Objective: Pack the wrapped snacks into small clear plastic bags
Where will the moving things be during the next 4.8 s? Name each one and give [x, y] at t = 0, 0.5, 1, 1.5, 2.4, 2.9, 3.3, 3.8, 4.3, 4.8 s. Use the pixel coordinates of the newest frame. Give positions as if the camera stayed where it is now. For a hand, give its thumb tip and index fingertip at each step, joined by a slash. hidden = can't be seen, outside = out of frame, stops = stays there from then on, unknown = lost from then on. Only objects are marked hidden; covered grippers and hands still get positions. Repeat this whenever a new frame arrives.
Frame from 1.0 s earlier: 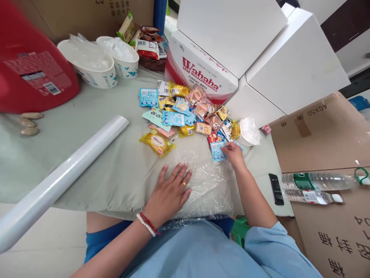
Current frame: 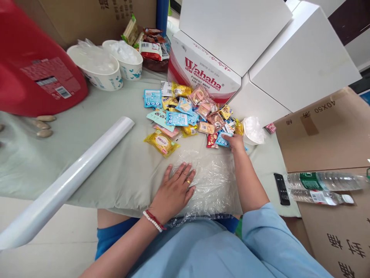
clear plastic film sheet: [209, 182] [209, 182] [209, 182] [209, 182] [209, 182] [209, 182] [209, 182] [206, 179] [205, 167] [203, 170]
light blue snack packet: [223, 139] [219, 166] [199, 176] [199, 178] [204, 177] [195, 176] [202, 175] [204, 173] stops
left hand: [193, 185]/[197, 172] [192, 184]/[195, 168] [189, 181]/[194, 166] [187, 181]/[193, 167] [187, 182]/[190, 167] [187, 182]/[191, 168] [178, 189]/[191, 176] [173, 194]/[172, 196] [178, 155]/[174, 150] [196, 175]/[199, 168]
right hand: [219, 133]/[224, 133] [216, 165]/[214, 161] [201, 187]/[197, 168] [197, 192]/[196, 170] [216, 175]/[207, 166] [201, 187]/[194, 172] [213, 206]/[209, 182] [230, 197]/[222, 197] [228, 160]/[226, 156] [204, 158]/[202, 159]

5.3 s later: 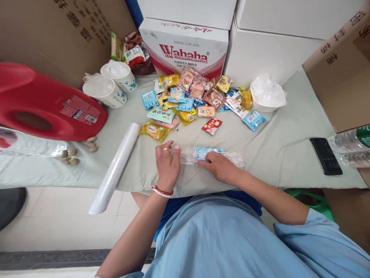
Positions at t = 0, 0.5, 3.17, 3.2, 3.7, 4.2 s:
clear plastic film sheet: [209, 157] [218, 154] hidden hidden hidden hidden
white paper cup with teal print: [105, 91] [105, 91] [162, 106] [175, 113] [212, 149] [212, 140]
crumpled plastic wad: [98, 84] [98, 84] [163, 101] [177, 109] [208, 148] [264, 90]
left hand: [176, 148]/[176, 146] [204, 158]/[210, 161] [164, 117]/[172, 119] [176, 125]/[184, 127] [198, 158]/[205, 155] [200, 153]/[205, 154]
right hand: [208, 166]/[196, 163] [215, 171]/[206, 170] [265, 101]/[261, 95] [265, 101]/[261, 95] [211, 154]/[207, 156] [264, 96]/[266, 90]

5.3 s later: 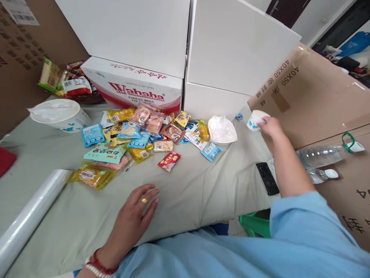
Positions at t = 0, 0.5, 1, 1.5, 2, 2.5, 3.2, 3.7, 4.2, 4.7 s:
white paper cup with teal print: [258, 120] [246, 103] [246, 103] [246, 103] [246, 103] [246, 103] hidden hidden hidden hidden
white paper cup with teal print: [61, 117] [61, 117] [98, 133] [170, 186] [174, 184] [165, 183] [190, 189] [263, 133] hidden hidden
crumpled plastic wad: [55, 110] [55, 110] [96, 130] [168, 186] [181, 187] [217, 129] [224, 116] stops
translucent red bowl: [84, 97] [84, 97] [84, 97] [84, 97] [84, 97] [84, 97] [84, 97] [84, 97] [84, 97] [75, 96]
left hand: [156, 200]/[160, 192] [47, 155]/[40, 152] [94, 150]/[98, 153] [160, 204]/[167, 197] [161, 199]/[172, 188] [154, 201]/[163, 197] [177, 204]/[185, 208] [148, 202]/[155, 194] [58, 139]/[66, 138] [93, 103]/[87, 101]
right hand: [258, 123]/[260, 122] [235, 175]/[233, 172] [238, 189]/[234, 181] [174, 192]/[168, 179] [184, 192]/[177, 182] [216, 120]/[221, 120] [210, 206]/[203, 189] [265, 135]/[265, 134] [230, 176]/[231, 168] [224, 190]/[225, 178]

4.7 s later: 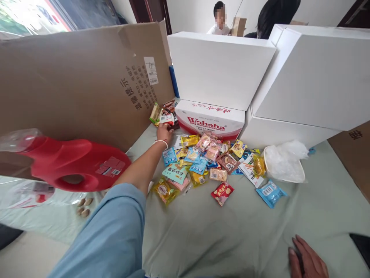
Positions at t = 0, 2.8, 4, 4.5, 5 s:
translucent red bowl: [168, 124] [331, 158] [337, 166] stops
bunch of assorted wrapped snacks: [164, 115] [212, 177] stops
clear plastic film sheet: hidden hidden [232, 252] [226, 246] [236, 254]
left hand: [175, 128]/[172, 126] [195, 251]/[206, 242] [230, 266]/[223, 247] [223, 258]/[219, 251] [222, 264]/[219, 255]
right hand: [291, 255]/[291, 235] [326, 161]/[317, 158] [236, 257]/[241, 250] [238, 258]/[241, 251] [248, 254]/[253, 249]

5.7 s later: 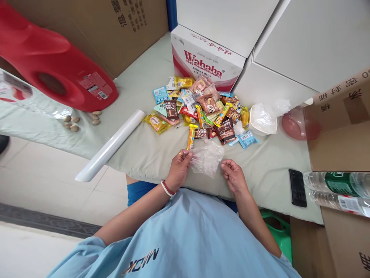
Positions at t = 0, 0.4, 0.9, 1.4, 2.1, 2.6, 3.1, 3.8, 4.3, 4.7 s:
clear plastic film sheet: [206, 158] [208, 162] [208, 171] [206, 168] [227, 166] [238, 167] [218, 167] [227, 171] stops
brown cocoa snack packet: [225, 131] [225, 131] [225, 131] [225, 131] [225, 131] [225, 131] [225, 131] [225, 131] [226, 127] [218, 158]
left hand: [194, 153]/[192, 157] [199, 158]/[195, 160] [189, 154]/[184, 157] [184, 151]/[179, 156] [213, 167]/[208, 155] [210, 165]/[208, 166] [184, 163]/[182, 157] [205, 170]/[211, 159] [202, 174]/[205, 158] [201, 168]/[206, 155]
right hand: [220, 165]/[222, 164] [215, 163]/[222, 153] [230, 158]/[230, 161] [224, 181]/[220, 171] [241, 176]/[239, 179] [234, 164]/[242, 150] [236, 165]/[234, 168] [246, 148]/[241, 146] [233, 136]/[229, 133] [223, 165]/[219, 160]

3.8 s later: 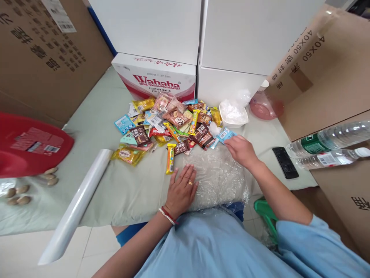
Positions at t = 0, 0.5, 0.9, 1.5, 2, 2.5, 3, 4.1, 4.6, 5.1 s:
clear plastic film sheet: [217, 178] [217, 178] [217, 178] [217, 178] [217, 178] [217, 178] [217, 178] [217, 178] [217, 178] [209, 173]
brown cocoa snack packet: [203, 137] [201, 133] [202, 167] [202, 173] [202, 173] [202, 173] [210, 175] [203, 177] [206, 177] [206, 177]
brown cocoa snack packet: hidden hidden hidden [202, 112] [213, 127] [204, 171] [210, 172] [203, 173] [206, 174] [206, 174]
left hand: [196, 182]/[198, 169] [194, 187]/[193, 170] [192, 181]/[192, 166] [189, 182]/[185, 164] [189, 182]/[186, 164] [189, 182]/[186, 164] [191, 184]/[185, 163] [181, 182]/[182, 167] [169, 210]/[181, 196] [174, 190]/[176, 192]
right hand: [226, 145]/[222, 144] [211, 138]/[207, 136] [211, 170]/[206, 167] [205, 124]/[203, 113] [216, 123]/[210, 122] [201, 176]/[199, 162] [216, 178]/[207, 165] [207, 181]/[202, 169] [225, 200]/[220, 187] [232, 189]/[228, 191]

